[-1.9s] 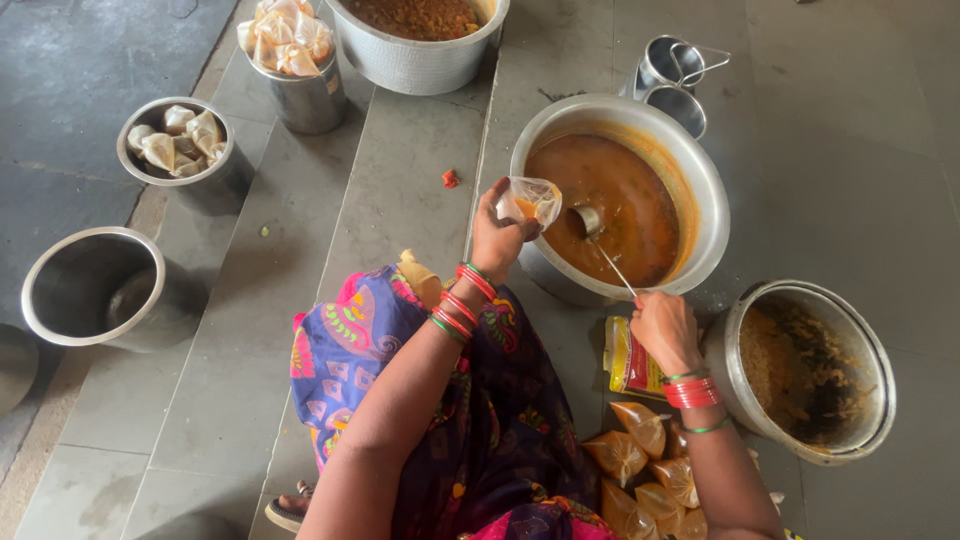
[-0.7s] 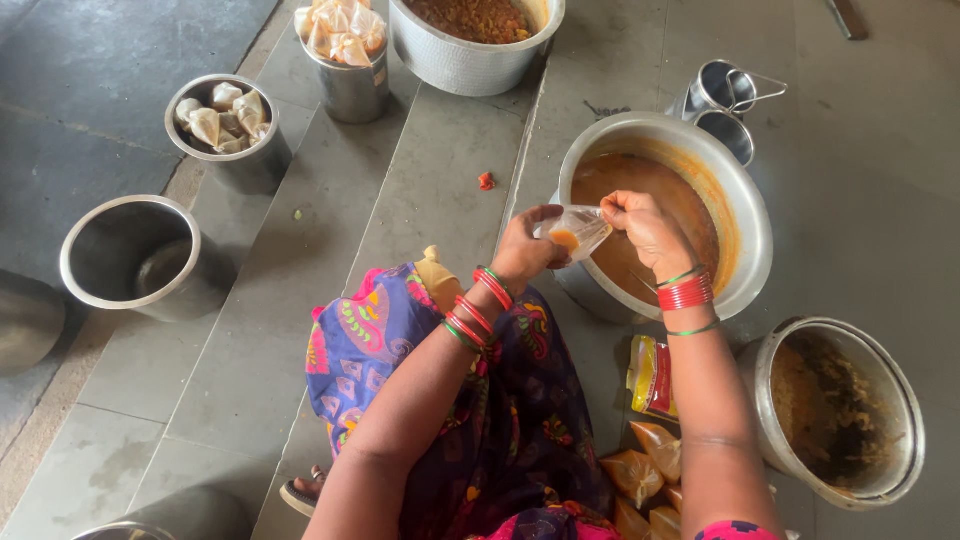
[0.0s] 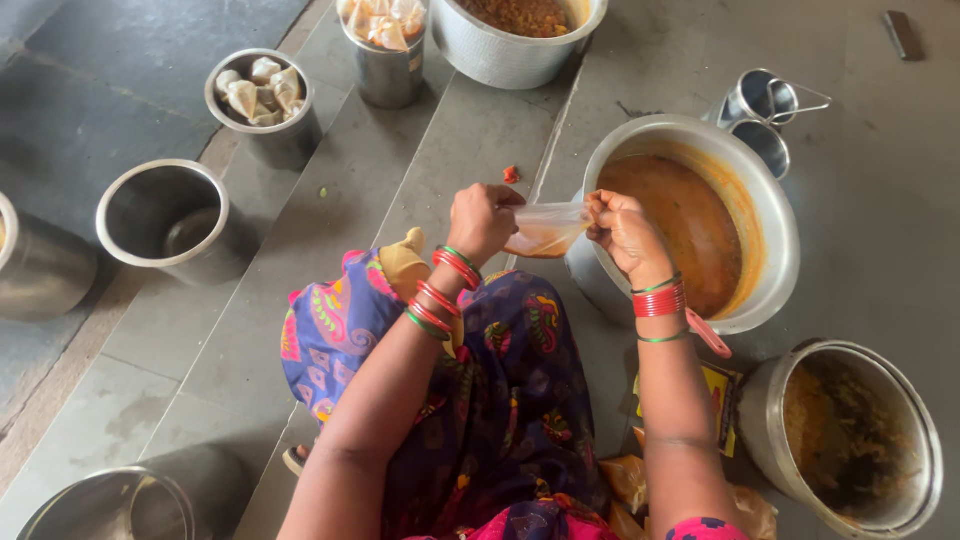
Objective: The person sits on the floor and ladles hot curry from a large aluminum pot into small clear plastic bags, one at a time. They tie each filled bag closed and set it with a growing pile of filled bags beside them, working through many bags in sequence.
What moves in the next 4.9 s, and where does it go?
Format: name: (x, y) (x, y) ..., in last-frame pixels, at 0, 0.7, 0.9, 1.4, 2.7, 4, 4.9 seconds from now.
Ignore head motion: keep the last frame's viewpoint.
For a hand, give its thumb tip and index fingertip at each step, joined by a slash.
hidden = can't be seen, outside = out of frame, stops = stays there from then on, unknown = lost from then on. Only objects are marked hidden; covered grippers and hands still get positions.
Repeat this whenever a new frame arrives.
small clear plastic curry bag: (546, 229) (503, 236) (488, 231) (480, 264) (480, 248) (500, 254) (500, 271)
left hand: (508, 217)/(517, 199) (484, 213)/(486, 210) (474, 212)/(476, 211) (451, 255)/(455, 260) (443, 246)/(453, 248) (479, 258)/(477, 270) (471, 277)/(479, 282)
right hand: (592, 217)/(587, 201) (544, 205)/(545, 203) (513, 238)/(519, 195) (524, 252)/(501, 246) (529, 246)/(514, 241) (504, 260)/(507, 235) (522, 268)/(511, 262)

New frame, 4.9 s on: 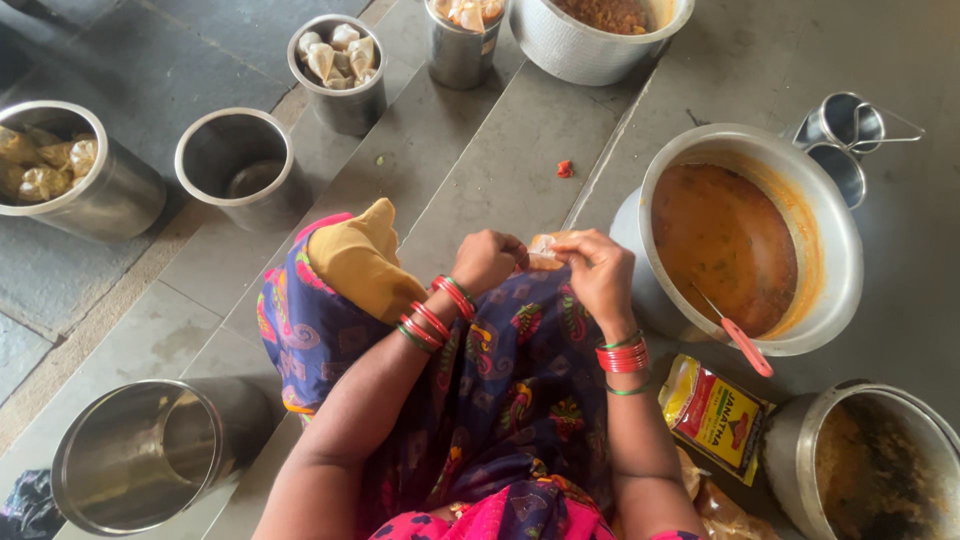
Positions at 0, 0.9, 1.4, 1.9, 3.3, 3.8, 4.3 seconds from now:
small clear plastic curry bag: (545, 252) (528, 285) (538, 280) (547, 271) (535, 260) (538, 295) (557, 280)
left hand: (514, 255)/(521, 262) (542, 267)/(539, 259) (535, 270)/(535, 263) (538, 259)/(535, 261) (524, 239)/(532, 252) (545, 275)/(539, 275) (548, 286)/(550, 267)

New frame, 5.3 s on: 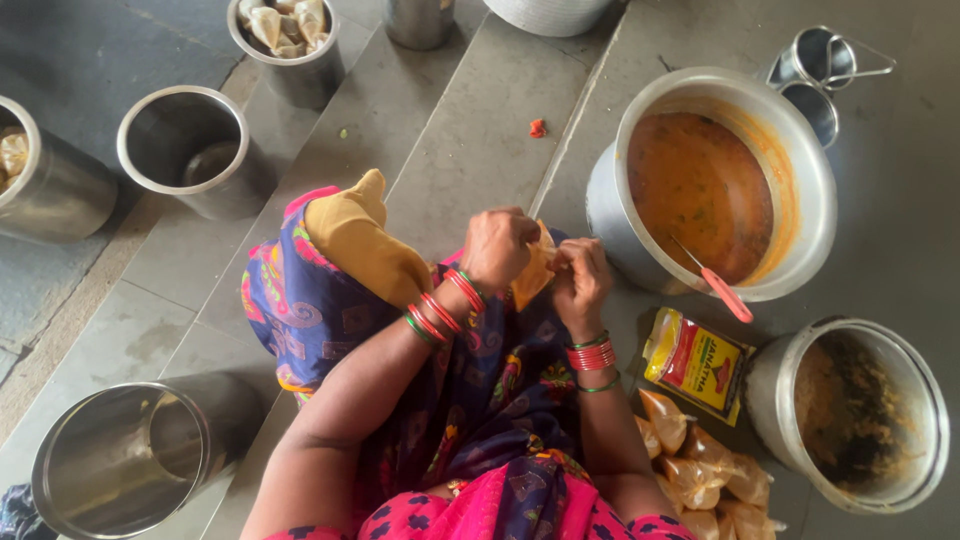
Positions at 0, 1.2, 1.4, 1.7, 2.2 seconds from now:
left hand: (524, 239)/(534, 238) (522, 299)/(532, 277) (515, 294)/(524, 273) (522, 297)/(524, 281) (570, 305)/(587, 264)
right hand: (563, 258)/(559, 258) (635, 370)/(653, 362) (628, 346)/(663, 336) (643, 344)/(654, 339) (608, 315)/(612, 302)

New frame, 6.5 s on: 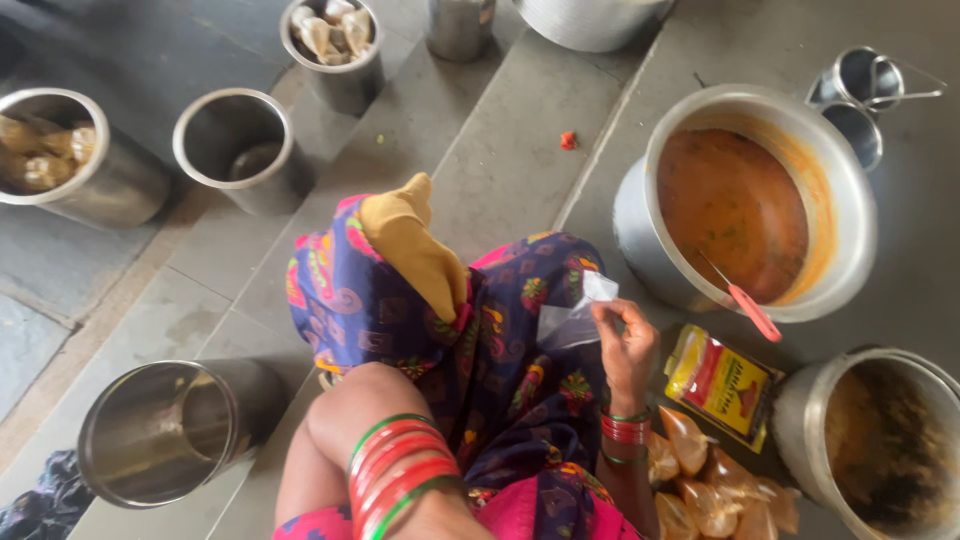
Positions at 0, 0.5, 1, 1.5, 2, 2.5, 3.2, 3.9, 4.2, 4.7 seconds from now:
small clear plastic curry bag: (576, 312) (580, 314) (610, 303) (647, 279) (642, 283) (629, 256) (636, 262) (647, 292) (656, 308) (651, 328)
right hand: (596, 307)/(599, 306) (599, 308)/(602, 306) (631, 303)/(636, 302) (614, 298)/(633, 286) (637, 289)/(657, 283) (649, 295)/(673, 281) (654, 293)/(670, 295) (657, 321)/(672, 303) (719, 341)/(720, 325) (687, 335)/(708, 331)

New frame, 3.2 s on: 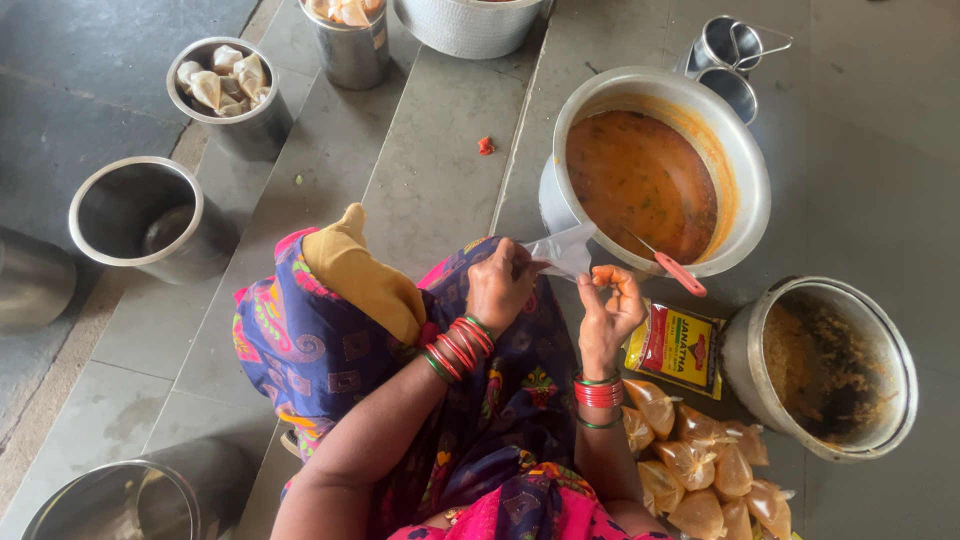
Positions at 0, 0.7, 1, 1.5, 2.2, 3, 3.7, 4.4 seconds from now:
steel ladle with pink handle: (654, 251) (654, 251) (654, 251) (654, 251) (647, 252) (663, 231) (625, 239) (643, 237)
small clear plastic curry bag: (559, 252) (578, 277) (586, 292) (586, 312) (607, 294) (527, 187) (517, 189) (531, 179)
left hand: (542, 262)/(521, 259) (530, 274)/(537, 270) (538, 264)/(546, 258) (541, 310)/(560, 306) (585, 321)/(625, 294) (506, 148)/(510, 154) (495, 137)/(500, 147) (503, 144)/(511, 150)
right hand: (583, 278)/(596, 276) (594, 302)/(603, 282) (648, 309)/(646, 293) (622, 310)/(638, 302) (644, 261)/(663, 262) (675, 261)/(682, 273) (638, 262)/(645, 258) (655, 265)/(661, 272)

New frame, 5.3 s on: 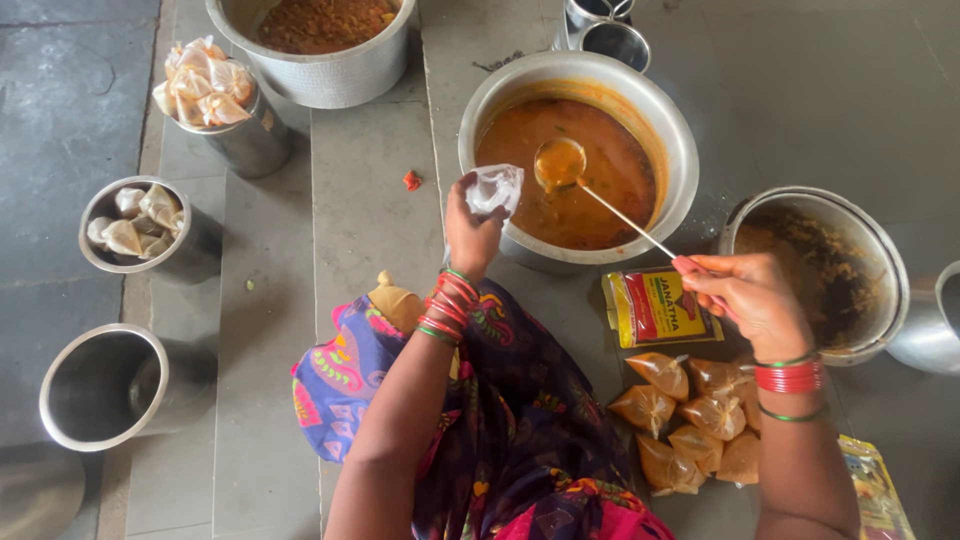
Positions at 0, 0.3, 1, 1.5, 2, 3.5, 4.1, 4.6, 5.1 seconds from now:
steel ladle with pink handle: (622, 218) (624, 206) (593, 212) (580, 217) (608, 223) hidden (607, 250) stops
small clear plastic curry bag: (494, 192) (501, 191) (499, 183) (489, 184) (485, 188) (496, 197) (513, 271) (559, 305) (566, 303)
left hand: (502, 208)/(472, 174) (512, 207)/(480, 170) (515, 202)/(475, 166) (507, 197)/(465, 161) (502, 202)/(462, 165) (492, 222)/(480, 185) (464, 256)/(474, 244) (514, 285)/(525, 279) (538, 292)/(542, 277)
right hand: (689, 281)/(681, 264) (699, 272)/(689, 250) (663, 282)/(659, 257) (643, 292)/(644, 266) (645, 273)/(638, 261) (518, 165)/(514, 172) (540, 245)/(537, 255) (597, 293)/(593, 301) (600, 293)/(596, 298)

